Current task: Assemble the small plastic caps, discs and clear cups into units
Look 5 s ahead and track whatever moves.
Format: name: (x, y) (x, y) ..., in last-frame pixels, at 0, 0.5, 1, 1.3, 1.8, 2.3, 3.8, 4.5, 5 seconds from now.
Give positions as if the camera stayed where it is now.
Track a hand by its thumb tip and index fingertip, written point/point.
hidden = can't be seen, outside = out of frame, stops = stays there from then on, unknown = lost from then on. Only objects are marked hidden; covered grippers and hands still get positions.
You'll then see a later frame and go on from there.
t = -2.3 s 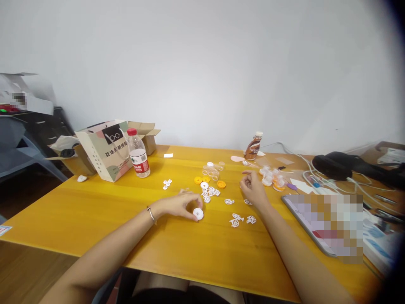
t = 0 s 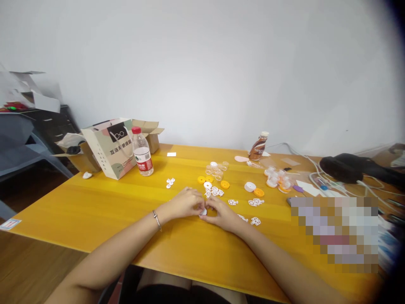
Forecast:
white round cap: (204, 212) (204, 211) (205, 200) (206, 199) (205, 199) (206, 197) (206, 199) (207, 200) (204, 204)
left hand: (205, 213)/(202, 211) (203, 214)/(201, 212) (189, 194)/(192, 194) (188, 198)/(188, 198) (195, 201)/(195, 198) (196, 200)/(197, 202) (179, 195)/(180, 196) (201, 196)/(204, 195) (204, 199)/(205, 201)
right hand: (203, 217)/(204, 213) (202, 216)/(204, 212) (205, 204)/(204, 195) (206, 203)/(205, 194) (206, 204)/(205, 194) (207, 202)/(206, 192) (208, 204)/(206, 194) (207, 203)/(205, 195) (204, 206)/(207, 195)

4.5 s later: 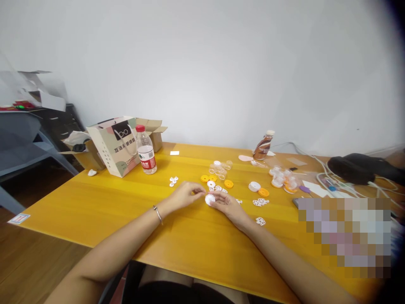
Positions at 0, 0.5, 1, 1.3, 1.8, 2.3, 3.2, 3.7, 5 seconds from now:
white round cap: (210, 199) (207, 203) (207, 203) (210, 197) (238, 179) (216, 191) (214, 195) hidden (212, 199)
orange round cap: (229, 183) (229, 183) (229, 183) (229, 183) (216, 184) (201, 185) (210, 194) stops
left hand: (204, 195)/(207, 194) (208, 198)/(209, 200) (209, 199)/(207, 195) (209, 188)/(208, 187) (232, 186)/(230, 185) (199, 182)/(201, 180) (214, 199)/(213, 192) (213, 199)/(210, 197) (212, 202)/(210, 198)
right hand: (210, 202)/(209, 194) (208, 205)/(211, 194) (208, 206)/(210, 197) (213, 201)/(213, 191) (238, 182)/(243, 177) (215, 195)/(219, 186) (212, 200)/(214, 191) (212, 203)/(211, 193) (210, 203)/(211, 194)

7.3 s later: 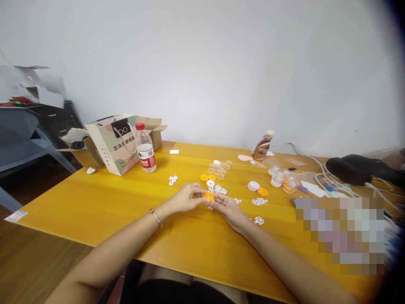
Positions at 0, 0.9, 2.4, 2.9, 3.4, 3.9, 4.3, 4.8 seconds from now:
orange round cap: (208, 197) (206, 209) (208, 218) stops
white printed cutout figure: hidden hidden (218, 191) (214, 199) (212, 199) (212, 200) (218, 190) (214, 195)
left hand: (209, 200)/(210, 199) (207, 216)/(211, 209) (205, 193)/(207, 192) (211, 198)/(213, 196) (211, 201)/(216, 195) (212, 202)/(217, 197) (212, 200)/(217, 194) (213, 198)/(216, 193)
right hand: (211, 203)/(206, 197) (228, 190)/(230, 189) (220, 193)/(220, 194) (216, 197)/(213, 200) (216, 198)/(212, 200) (214, 200)/(213, 202) (221, 192)/(220, 193) (216, 198)/(211, 197)

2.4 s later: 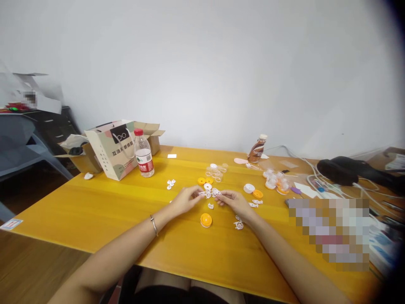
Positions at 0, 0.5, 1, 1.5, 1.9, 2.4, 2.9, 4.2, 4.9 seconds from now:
white printed cutout figure: (215, 193) (212, 201) (210, 201) (209, 202) (215, 193) (211, 198) (213, 195) (211, 194) (209, 197)
left hand: (202, 196)/(204, 195) (208, 201)/(210, 199) (208, 204)/(213, 198) (209, 205)/(214, 199) (209, 203)/(214, 197) (210, 201)/(213, 196) (211, 203)/(215, 199) (204, 199)/(208, 191) (206, 197)/(212, 193)
right hand: (217, 196)/(217, 197) (213, 200)/(210, 203) (213, 200)/(209, 202) (211, 202)/(210, 205) (217, 194)/(217, 196) (213, 200)/(208, 199) (211, 200)/(211, 203) (216, 194)/(214, 190) (213, 198)/(209, 193)

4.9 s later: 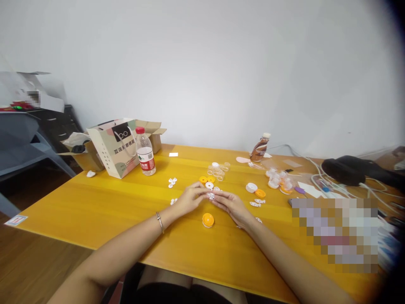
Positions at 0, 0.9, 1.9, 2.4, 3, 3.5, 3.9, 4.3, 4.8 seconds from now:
orange round cap: (208, 220) (208, 220) (210, 219) (212, 215) (214, 205) (216, 199) (215, 201) (215, 202) (214, 206)
white printed cutout figure: (211, 196) (212, 195) (209, 213) (213, 211) (214, 199) (214, 195) (213, 198) (212, 198) (211, 202)
clear plastic cup: hidden hidden hidden hidden (209, 169) (210, 191) (210, 195) (210, 197) (210, 200)
left hand: (208, 195)/(214, 192) (213, 196)/(213, 193) (211, 215)/(212, 214) (212, 202)/(213, 199) (210, 170)/(211, 166) (211, 194)/(211, 188) (211, 196)/(213, 190) (209, 195)/(213, 189) (210, 201)/(213, 199)
right hand: (215, 197)/(211, 192) (215, 197)/(215, 194) (212, 223)/(212, 216) (213, 220)/(213, 213) (213, 208)/(214, 203) (212, 203)/(211, 198) (211, 204)/(210, 200) (212, 204)/(209, 202) (212, 210)/(209, 210)

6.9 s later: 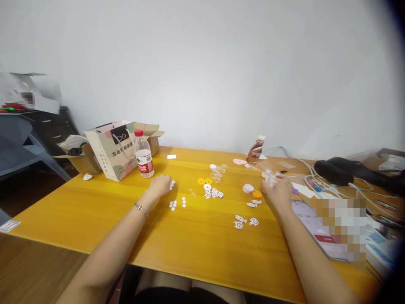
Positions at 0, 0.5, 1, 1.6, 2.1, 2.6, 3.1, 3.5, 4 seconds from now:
small white disc: (172, 184) (191, 193) (200, 211) (200, 211) hidden hidden hidden hidden hidden
orange round cap: (201, 181) (201, 181) (201, 181) (200, 181) (201, 209) (201, 210) (202, 211) (204, 209) (205, 209)
left hand: (168, 186)/(169, 185) (188, 192)/(187, 193) (199, 187)/(198, 183) (203, 186)/(200, 181) (202, 216)/(203, 203) (192, 194)/(193, 195) (193, 195)/(192, 197) (202, 208)/(202, 209) (203, 207)/(202, 208)
right hand: (263, 180)/(275, 175) (250, 180)/(255, 175) (241, 183)/(244, 178) (239, 184)/(241, 178) (237, 184)/(240, 179) (219, 194)/(217, 192) (202, 215)/(200, 204) stops

